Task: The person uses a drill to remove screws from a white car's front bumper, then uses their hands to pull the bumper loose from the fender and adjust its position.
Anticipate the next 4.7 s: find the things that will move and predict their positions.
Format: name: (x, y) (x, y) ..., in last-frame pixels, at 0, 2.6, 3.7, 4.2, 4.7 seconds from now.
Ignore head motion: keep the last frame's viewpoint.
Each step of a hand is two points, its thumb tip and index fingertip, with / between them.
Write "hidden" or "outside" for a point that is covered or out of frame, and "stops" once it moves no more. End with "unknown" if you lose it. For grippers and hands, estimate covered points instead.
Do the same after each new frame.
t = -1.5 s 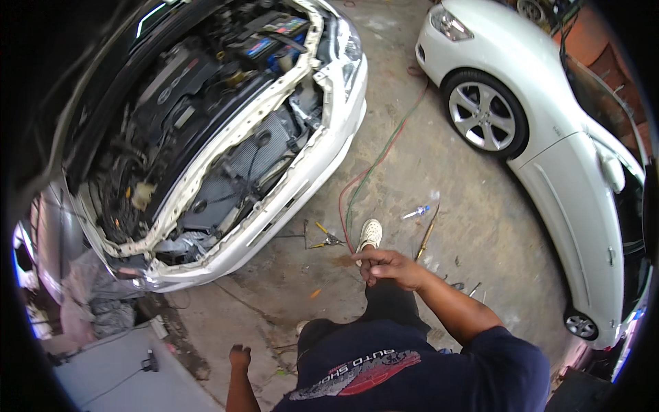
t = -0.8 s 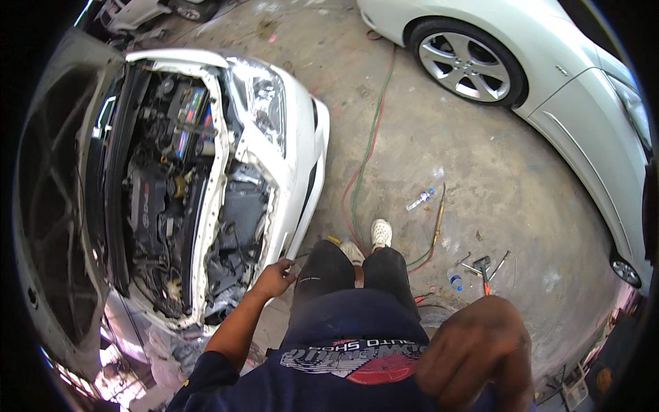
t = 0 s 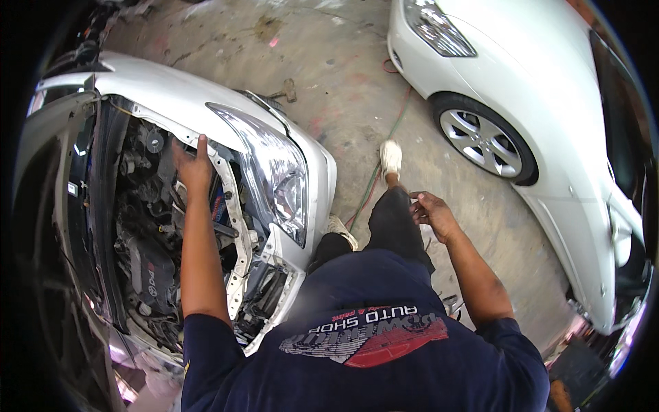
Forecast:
white front bumper: (319, 201) (311, 172) (319, 197) (320, 206) (319, 202)
left hand: (203, 137)/(175, 139) (294, 196)/(280, 216) (325, 152)/(317, 152) (321, 162)/(315, 169) (303, 161)/(302, 165)
right hand: (420, 194)/(410, 198) (288, 134)/(275, 130) (304, 132)/(291, 129) (304, 132)/(292, 127) (294, 131)/(285, 127)

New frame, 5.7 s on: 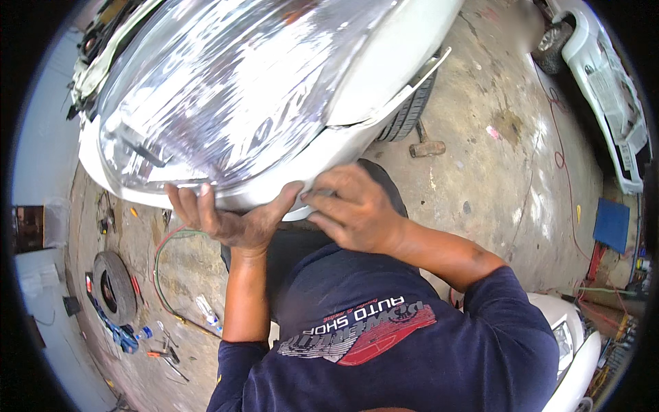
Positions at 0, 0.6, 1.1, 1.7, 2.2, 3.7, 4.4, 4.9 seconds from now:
white front bumper: (273, 187) (321, 168) (326, 184) (318, 180) (320, 172) (300, 172) (299, 169) (329, 166)
left hand: (296, 185)/(210, 181) (285, 191)/(199, 190) (281, 196)/(194, 184) unknown
right hand: (325, 204)/(313, 180) (358, 147)/(375, 118) (357, 159)/(356, 138) (353, 138)/(348, 126) (375, 135)/(387, 113) (307, 206)/(326, 200) (336, 243)/(355, 220) (364, 164)/(350, 172)

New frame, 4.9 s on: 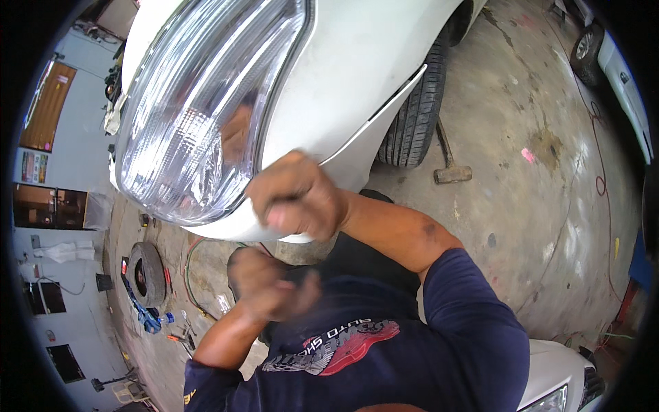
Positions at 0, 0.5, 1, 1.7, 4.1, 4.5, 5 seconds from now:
white front bumper: (245, 221) (247, 217) (268, 199) (269, 212) (279, 214) (277, 215) (284, 213)
left hand: (312, 279)/(285, 281) (336, 218)/(335, 210) (301, 247)/(293, 242) (115, 121)/(118, 84) (84, 113)/(94, 95) (93, 121)/(97, 100) (84, 125)/(90, 104)
right hand: (271, 222)/(275, 223) (330, 169)/(404, 107) (286, 195)/(381, 118) (316, 209)/(341, 149) (318, 191)/(319, 171) (320, 190)/(320, 175) (321, 186)/(317, 164)

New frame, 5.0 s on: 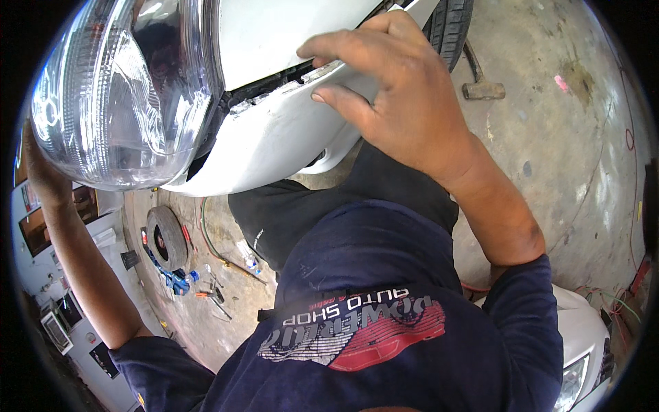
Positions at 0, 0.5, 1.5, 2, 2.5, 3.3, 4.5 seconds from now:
white front bumper: (273, 139) (264, 140) (267, 130) (244, 142) (251, 155) (242, 167) (210, 180)
right hand: (326, 89)/(315, 56) (315, 100)/(324, 83) (309, 90)/(340, 58) (272, 106)/(316, 94) (273, 105)/(317, 118) (290, 85)/(324, 92) (278, 99)/(317, 116)

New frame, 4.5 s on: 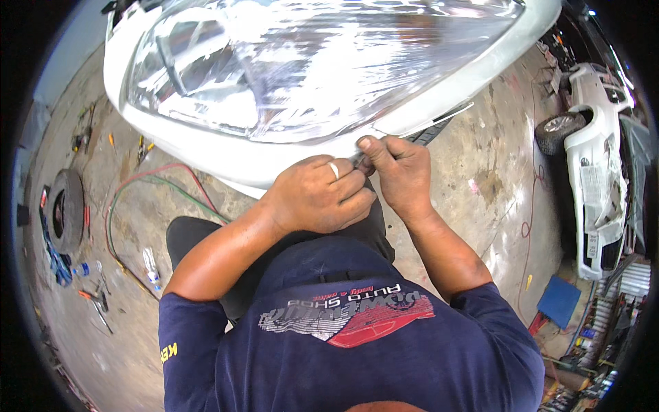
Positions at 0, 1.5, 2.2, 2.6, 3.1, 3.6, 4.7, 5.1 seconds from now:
white front bumper: (247, 165) (253, 174) (287, 177) (289, 179) (272, 185) (272, 179) (272, 177) (267, 163)
left hand: (363, 197)/(345, 202) (363, 214)/(349, 214) (312, 184)/(220, 125) (297, 163)/(189, 105) (287, 170)/(179, 115) (278, 189)/(199, 119) (276, 179)/(189, 112) (322, 252)/(330, 253)
right hand: (358, 141)/(362, 163) (363, 147)/(365, 166) (345, 146)/(354, 169) (352, 181)/(364, 143) (344, 204)/(355, 144) (342, 207)/(352, 146) (336, 188)/(349, 140) (342, 185)/(354, 135)

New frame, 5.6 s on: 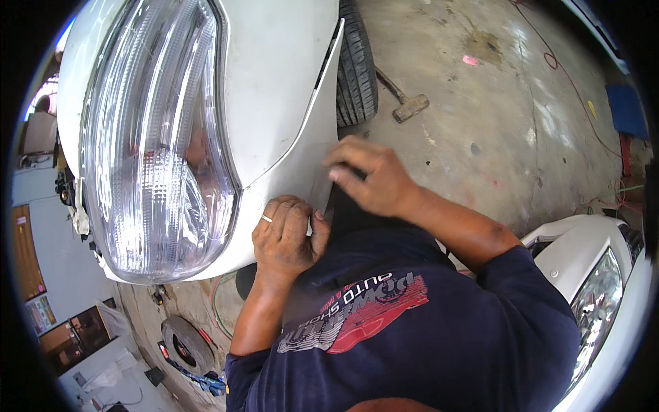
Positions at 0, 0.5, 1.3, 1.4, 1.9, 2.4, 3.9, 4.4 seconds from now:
white front bumper: (247, 227) (239, 240) (265, 215) (257, 218) (249, 236) (249, 236) (220, 250) (220, 253)
left hand: (313, 211)/(307, 213) (314, 211)/(311, 211) (76, 194)/(82, 167) (77, 197)/(83, 163) (83, 189)/(90, 153) (85, 182)/(98, 157) (225, 253)/(225, 262) (220, 263)/(221, 267)
right hand: (335, 179)/(326, 160) (281, 167)/(301, 168) (287, 151)/(310, 150) (286, 150)/(307, 148) (321, 287)/(341, 261) (264, 270)/(273, 248) (305, 257)/(273, 245) (260, 260)/(206, 261)

